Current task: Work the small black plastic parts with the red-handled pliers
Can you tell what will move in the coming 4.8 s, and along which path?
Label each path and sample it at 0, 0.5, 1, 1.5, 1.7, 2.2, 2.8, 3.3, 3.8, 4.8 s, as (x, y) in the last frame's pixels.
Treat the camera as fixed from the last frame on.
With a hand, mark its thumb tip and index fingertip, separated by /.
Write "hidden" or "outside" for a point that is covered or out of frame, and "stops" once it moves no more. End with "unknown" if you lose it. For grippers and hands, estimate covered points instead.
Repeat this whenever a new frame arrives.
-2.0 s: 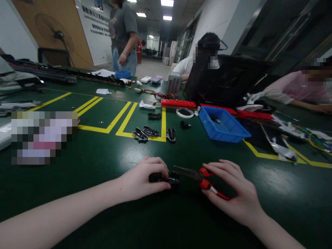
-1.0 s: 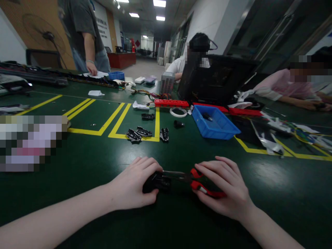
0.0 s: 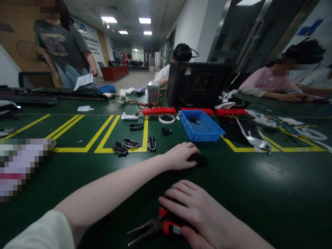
red-handled needle-nose pliers: (162, 223) (161, 224) (162, 215) (171, 182) (171, 180) (175, 174) (172, 184) (169, 189) (168, 193) (167, 196)
small black plastic part: (151, 144) (148, 143) (139, 174) (132, 182) (131, 180) (134, 182) (135, 188) (135, 186) (139, 194) (137, 193)
left hand: (197, 164)/(200, 155) (154, 148)/(157, 135) (139, 182)/(147, 171) (125, 191)/(138, 183) (125, 189)/(138, 182) (127, 188)/(138, 178) (126, 186)/(135, 186) (128, 187)/(133, 187) (132, 201)/(137, 198) (132, 204)/(141, 200)
right hand: (177, 234)/(158, 206) (170, 222)/(159, 202) (172, 224)/(159, 189) (179, 190)/(173, 164) (179, 189)/(173, 165) (179, 182)/(180, 165) (179, 190)/(176, 171) (179, 194)/(175, 173) (177, 200)/(171, 176) (177, 201)/(170, 176)

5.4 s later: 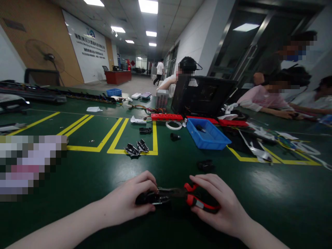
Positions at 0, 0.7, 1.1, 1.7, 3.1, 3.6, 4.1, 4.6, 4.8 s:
red-handled needle-nose pliers: (187, 194) (185, 199) (184, 200) (183, 201) (184, 204) (185, 199) (185, 196) stops
left hand: (152, 208)/(160, 197) (154, 207)/(160, 202) (153, 208)/(156, 204) (152, 207)/(156, 205) (152, 208)/(155, 204) (154, 211)/(156, 202) (153, 216)/(157, 198) (149, 208)/(161, 191) (146, 204)/(162, 191)
right hand: (196, 201)/(191, 177) (194, 205)/(187, 183) (193, 208)/(187, 185) (191, 211)/(186, 188) (191, 212)/(185, 192) (193, 207)/(187, 189) (194, 203)/(188, 186) stops

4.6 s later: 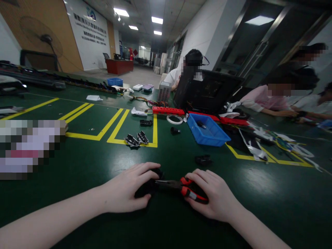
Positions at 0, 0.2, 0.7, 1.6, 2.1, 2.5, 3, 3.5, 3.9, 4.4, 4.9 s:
small black plastic part: (151, 183) (149, 182) (152, 182) (154, 182) (153, 183) (154, 183) (157, 184) stops
left hand: (147, 196)/(159, 181) (143, 191)/(160, 180) (148, 191)/(162, 177) (149, 187)/(159, 182) (148, 189)/(160, 185) (148, 189)/(159, 185) (151, 192)/(157, 187) stops

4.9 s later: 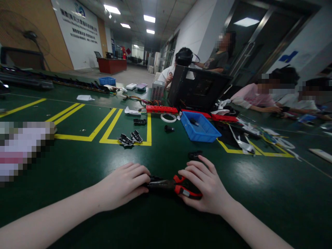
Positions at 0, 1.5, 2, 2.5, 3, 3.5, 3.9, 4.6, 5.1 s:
red-handled needle-nose pliers: (175, 185) (173, 185) (172, 185) (175, 183) (176, 180) (176, 174) (174, 173) (169, 165) (169, 165)
left hand: (144, 188)/(150, 185) (145, 184)/(149, 185) (148, 185)/(150, 186) (148, 181)/(149, 186) (145, 178)/(150, 182) (139, 164)/(145, 167) (144, 166)/(153, 164) (159, 182)/(161, 184) (149, 187)/(155, 175)
right hand: (182, 191)/(179, 173) (179, 193)/(176, 177) (179, 193)/(175, 177) (181, 190)/(178, 175) (181, 186)/(179, 171) (180, 180)/(179, 165) (180, 180)/(178, 164) (169, 180)/(160, 174) (158, 175)/(154, 176)

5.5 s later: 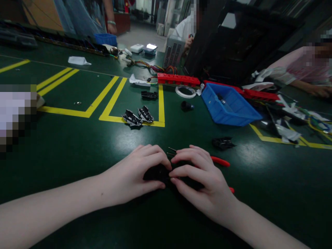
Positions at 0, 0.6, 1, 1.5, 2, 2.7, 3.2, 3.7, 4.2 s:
red-handled needle-nose pliers: (197, 160) (197, 160) (197, 160) (197, 160) (199, 165) (203, 188) (202, 188) (206, 192) (202, 189)
left hand: (163, 181)/(170, 173) (165, 182)/(169, 178) (164, 182)/(166, 179) (166, 179)/(170, 174) (165, 177)/(170, 175) (162, 181)/(172, 181) (164, 182)/(169, 181) (166, 184)/(171, 184) (167, 186)/(171, 185)
right hand: (176, 175)/(171, 178) (174, 176)/(168, 178) (171, 176)/(167, 177) (180, 170)/(175, 163) (201, 173)/(199, 152) (203, 191)/(202, 169) (203, 194)/(199, 170) (205, 199)/(203, 169) (200, 199)/(204, 182)

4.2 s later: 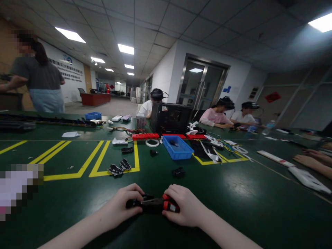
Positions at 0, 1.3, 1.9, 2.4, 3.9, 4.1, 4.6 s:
red-handled needle-nose pliers: (163, 203) (165, 203) (165, 201) (164, 205) (166, 191) (165, 188) (167, 184)
left hand: (141, 208)/(144, 206) (142, 210)/(144, 208) (142, 207)/(146, 208) (141, 210)/(146, 208) (142, 205)/(146, 205) (141, 205)/(145, 203) (140, 198)/(143, 198)
right hand: (165, 214)/(165, 200) (165, 212)/(166, 198) (165, 210)/(165, 194) (164, 212)/(166, 197) (171, 205)/(169, 178) (171, 197)/(169, 177) (169, 192)/(173, 181)

